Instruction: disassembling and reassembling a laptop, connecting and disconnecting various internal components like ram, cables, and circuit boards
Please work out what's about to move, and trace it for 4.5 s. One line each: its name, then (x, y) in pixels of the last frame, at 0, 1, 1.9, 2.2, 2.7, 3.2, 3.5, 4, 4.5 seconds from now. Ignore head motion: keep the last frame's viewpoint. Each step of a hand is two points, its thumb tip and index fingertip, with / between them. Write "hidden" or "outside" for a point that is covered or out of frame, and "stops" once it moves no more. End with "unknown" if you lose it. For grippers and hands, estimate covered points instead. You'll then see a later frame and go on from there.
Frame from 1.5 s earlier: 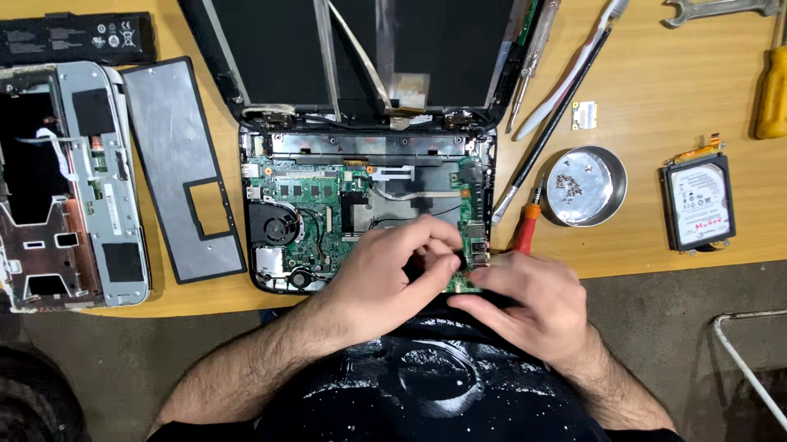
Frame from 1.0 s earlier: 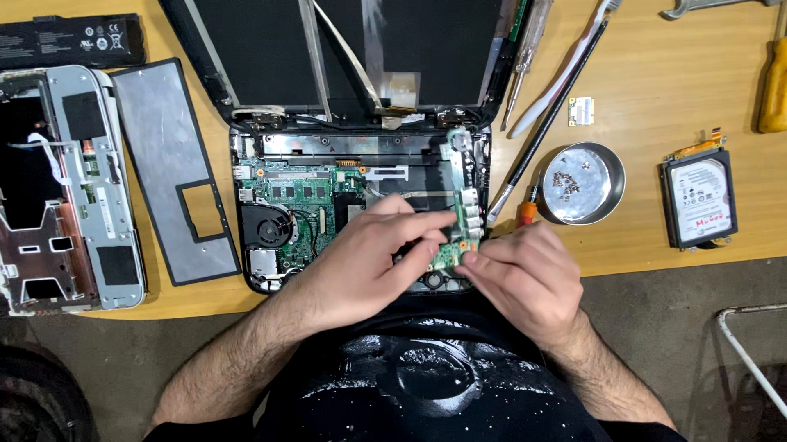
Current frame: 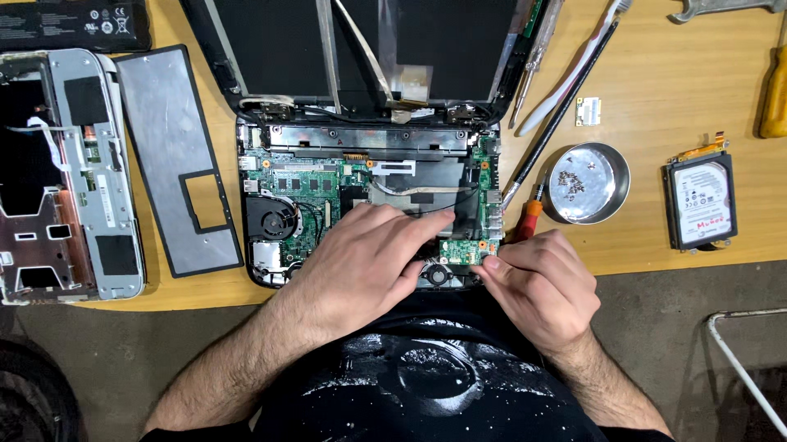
left hand: (416, 265)/(445, 214) (410, 261)/(420, 257) (435, 276)/(440, 285) (433, 281)/(431, 291) (430, 280)/(433, 289) (427, 285)/(433, 290) (435, 305)/(443, 273) (428, 244)/(426, 226) (418, 236)/(418, 231)
right hand: (472, 260)/(501, 271) (463, 258)/(484, 262) (461, 254)/(481, 260) (461, 254)/(478, 257) (461, 252)/(473, 253) (463, 251)/(471, 246) (461, 253)/(461, 229) stops

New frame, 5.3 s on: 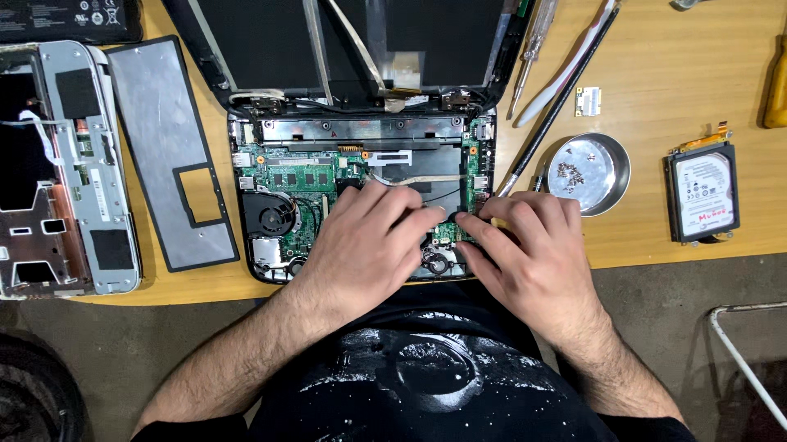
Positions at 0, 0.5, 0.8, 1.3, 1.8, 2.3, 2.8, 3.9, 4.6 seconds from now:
left hand: (414, 240)/(439, 211) (422, 250)/(416, 238) (425, 247)/(438, 228) (426, 243)/(445, 225) (429, 237)/(438, 227) (444, 230)/(436, 227) (442, 233)/(445, 218) (450, 129)/(483, 103) (442, 157)/(460, 148)
right hand: (456, 239)/(461, 215) (455, 236)/(463, 232) (454, 244)/(452, 233) (468, 245)/(472, 249) (459, 257)/(472, 258) (459, 244)/(458, 208) (462, 237)/(465, 212) (459, 238)/(471, 216) (460, 239)/(476, 190)

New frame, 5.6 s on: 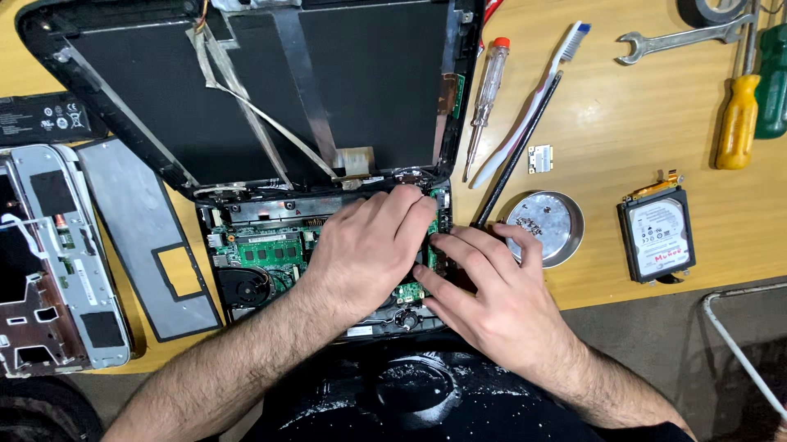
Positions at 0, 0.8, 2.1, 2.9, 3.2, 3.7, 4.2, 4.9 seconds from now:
left hand: (404, 215)/(423, 206) (406, 215)/(431, 192) (414, 215)/(432, 191) (427, 297)/(428, 259) (426, 287)/(430, 253) (389, 296)/(389, 288) (389, 290)/(380, 295) (395, 289)/(397, 279)
right hand: (423, 292)/(420, 268) (428, 294)/(428, 277) (427, 292)/(428, 278) (475, 274)/(483, 278) (448, 286)/(456, 279) (425, 297)/(424, 282) (421, 295)/(420, 284) (418, 288)/(421, 281)

